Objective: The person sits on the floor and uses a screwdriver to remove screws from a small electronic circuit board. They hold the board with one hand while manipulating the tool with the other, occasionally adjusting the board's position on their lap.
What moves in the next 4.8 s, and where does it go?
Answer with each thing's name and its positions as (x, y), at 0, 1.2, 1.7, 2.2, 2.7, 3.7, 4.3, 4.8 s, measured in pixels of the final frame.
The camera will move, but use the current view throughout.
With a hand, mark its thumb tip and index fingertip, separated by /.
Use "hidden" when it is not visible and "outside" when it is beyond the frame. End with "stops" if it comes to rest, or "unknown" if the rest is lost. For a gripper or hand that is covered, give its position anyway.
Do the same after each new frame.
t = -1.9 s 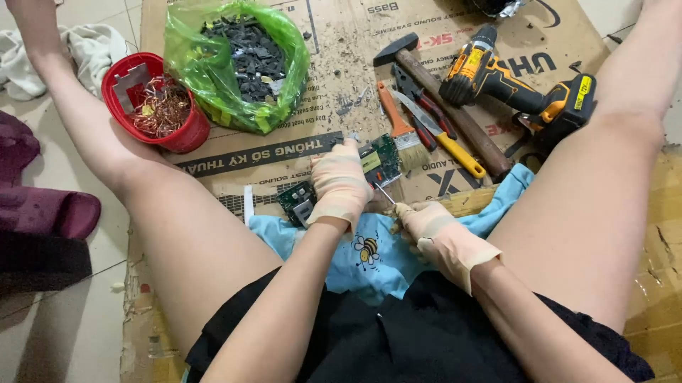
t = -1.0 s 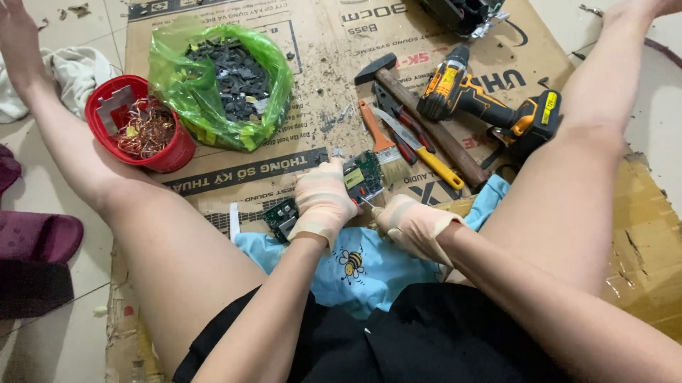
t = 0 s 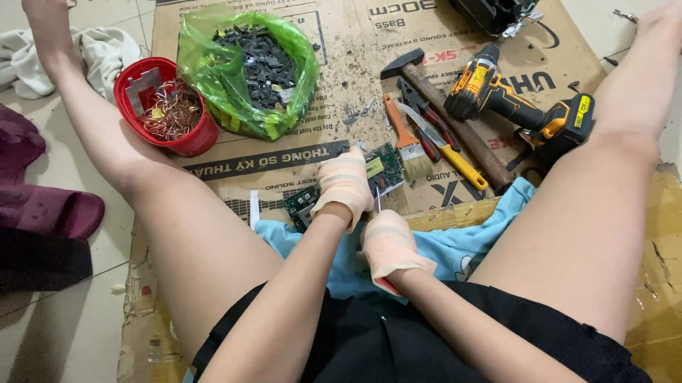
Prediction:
screwdriver: (380, 212) (382, 206) (379, 210) (381, 207) (407, 200) (387, 211) (384, 221) (379, 211)
left hand: (357, 211)/(341, 167) (357, 201)/(345, 160) (363, 202)/(343, 159) (368, 202)/(344, 160) (361, 205)/(342, 165) (357, 206)/(341, 163) (358, 205)/(344, 163) (355, 199)/(341, 159)
right hand: (371, 246)/(373, 243) (383, 232)/(381, 225) (369, 236)/(375, 230) (358, 221)/(371, 223) (403, 216)/(405, 212) (412, 241)/(414, 226) (384, 261)/(386, 250) (374, 216)/(373, 225)

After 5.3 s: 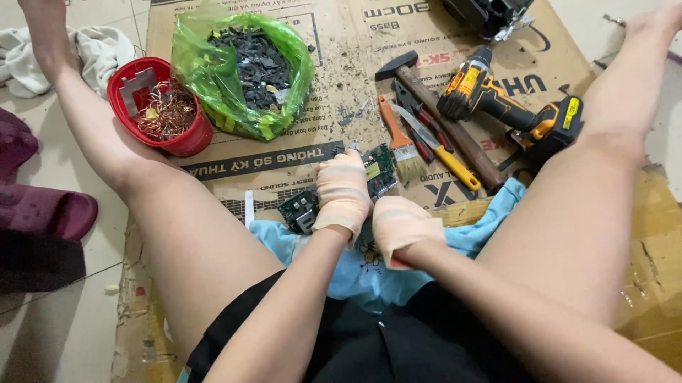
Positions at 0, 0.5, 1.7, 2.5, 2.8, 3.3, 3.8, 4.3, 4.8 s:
green circuit board: (340, 187) (341, 184) (343, 183) (340, 182) (342, 181) (337, 182) (289, 126) (273, 131) (297, 160)
screwdriver: (382, 202) (385, 210) (382, 206) (381, 208) (382, 206) (389, 198) (414, 199) (423, 194) (443, 206)
small red-handled cutters: hidden hidden hidden hidden hidden hidden (306, 107) (283, 102) (307, 129)
left hand: (353, 196)/(344, 158) (363, 197)/(346, 155) (370, 203)/(348, 161) (368, 199)/(343, 154) (364, 199)/(345, 157) (357, 197)/(339, 163) (329, 105)/(323, 109) (306, 112)/(306, 109) (312, 173)/(285, 137)
right hand: (382, 235)/(393, 231) (376, 232)/(386, 232) (367, 219)/(376, 227) (378, 204)/(383, 219) (373, 204)/(380, 220) (376, 202)/(389, 206) (409, 198)/(413, 204) (419, 197)/(426, 198) (445, 209)/(459, 212)

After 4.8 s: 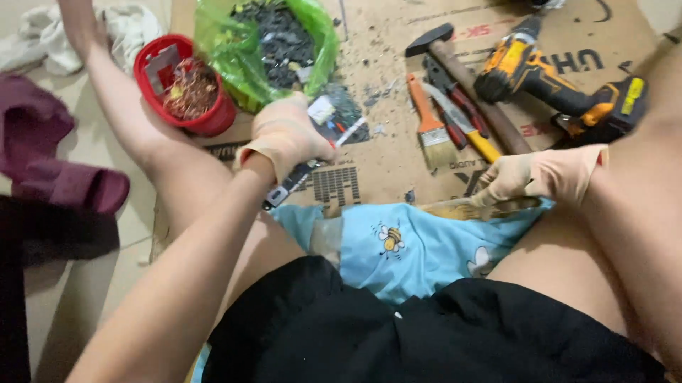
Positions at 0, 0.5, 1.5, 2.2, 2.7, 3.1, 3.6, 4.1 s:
green circuit board: (315, 144) (330, 137) (376, 203) stops
screwdriver: (474, 199) (499, 184) (481, 148) (446, 159) (439, 160) (453, 154) (384, 41) (447, 171)
small red-handled cutters: (325, 110) (354, 149) hidden (367, 157) (367, 153) (311, 82) (374, 186) (382, 215)
left hand: (329, 158)/(302, 119) (347, 160)/(327, 123) (383, 230)/(387, 188) (367, 155)/(357, 147) (359, 152)/(364, 151) (319, 87)/(271, 57) (374, 187)/(363, 165) (395, 231)/(367, 180)
right hand: (475, 203)/(493, 207) (473, 159)/(474, 167) (471, 155)/(489, 147) (431, 162)/(446, 158) (426, 169)/(436, 167) (447, 164)/(452, 164) (370, 55)/(370, 57) (432, 177)/(438, 179)

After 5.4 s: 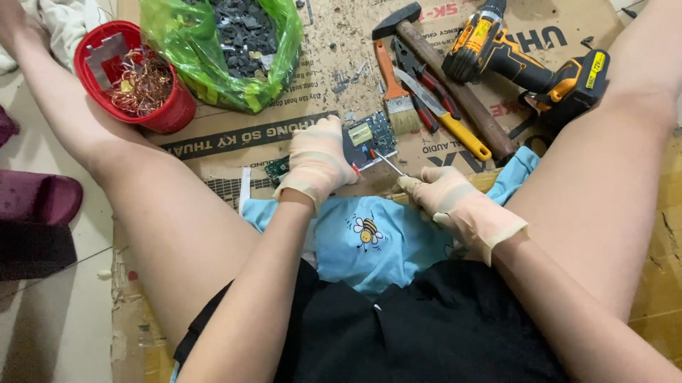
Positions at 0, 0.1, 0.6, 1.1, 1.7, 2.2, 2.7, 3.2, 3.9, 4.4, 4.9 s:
green circuit board: (337, 154) (334, 155) (331, 159) (327, 163) (326, 164) (326, 168) (331, 154) (337, 154) (340, 167) stops
screwdriver: (404, 177) (399, 181) (389, 180) (384, 182) (372, 185) (358, 186) (368, 175) (398, 164) (396, 162) (392, 166) (396, 163)
small red-handled cutters: (354, 169) (354, 170) (352, 174) (354, 179) (353, 186) (352, 179) (352, 171) (355, 157) (364, 149) (365, 147) (368, 143)
left hand: (353, 176)/(329, 124) (356, 178)/(328, 127) (352, 178)/(321, 135) (349, 183)/(323, 130) (351, 182)/(322, 133) (343, 177)/(319, 134) (347, 172)/(322, 125) (365, 167)/(339, 115) (371, 167)/(372, 153) (374, 164)/(374, 151) (373, 162)/(375, 151)
right hand: (405, 182)/(408, 194) (405, 184)/(407, 198) (392, 180)/(398, 205) (386, 179)/(398, 210) (369, 190)/(376, 207) (350, 219)/(356, 205) (368, 169)/(360, 198) (404, 162)/(390, 190) (396, 158)/(385, 184) stops

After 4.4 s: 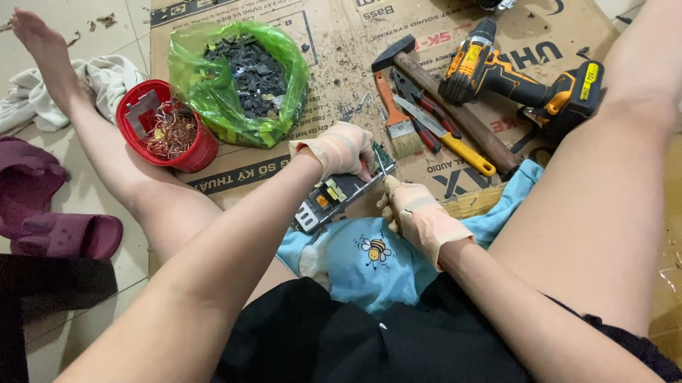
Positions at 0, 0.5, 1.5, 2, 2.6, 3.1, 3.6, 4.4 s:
left hand: (373, 182)/(372, 170) (371, 181)/(373, 170) (372, 170)/(373, 166) (373, 168)/(365, 164) (367, 185)/(375, 166) (377, 179)/(377, 165) (376, 175)/(375, 167) (371, 163)/(371, 162)

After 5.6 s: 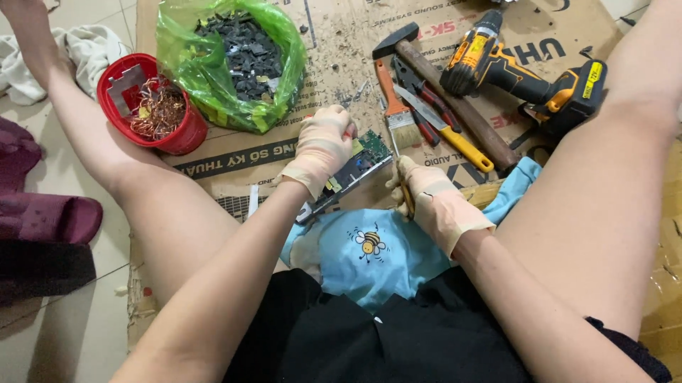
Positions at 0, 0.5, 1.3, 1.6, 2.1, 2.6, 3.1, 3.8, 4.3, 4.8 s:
screwdriver: (401, 168) (400, 165) (397, 165) (404, 167) (407, 163) (413, 163) (403, 205) (382, 197) (379, 199) (362, 197)
small red-handled cutters: (346, 133) (344, 140) (339, 155) (343, 153) (320, 133) (361, 189) (357, 193) (356, 191) hidden hidden
left hand: (354, 128)/(349, 134) (368, 165)/(372, 158) (363, 166)/(356, 162) (344, 146)/(344, 150) (317, 134)/(296, 123) (366, 189)/(337, 154) (367, 204)/(330, 146) (361, 202)/(330, 158) (355, 195)/(328, 156) (351, 185)/(332, 149)
right hand: (402, 164)/(389, 184) (405, 160)/(396, 185) (405, 159)/(395, 187) (405, 156)/(395, 184) (406, 156)/(394, 178) (407, 161)/(407, 178) (400, 204)/(406, 224) (373, 213)/(398, 220) (377, 205)/(392, 211) (365, 193)/(357, 210)

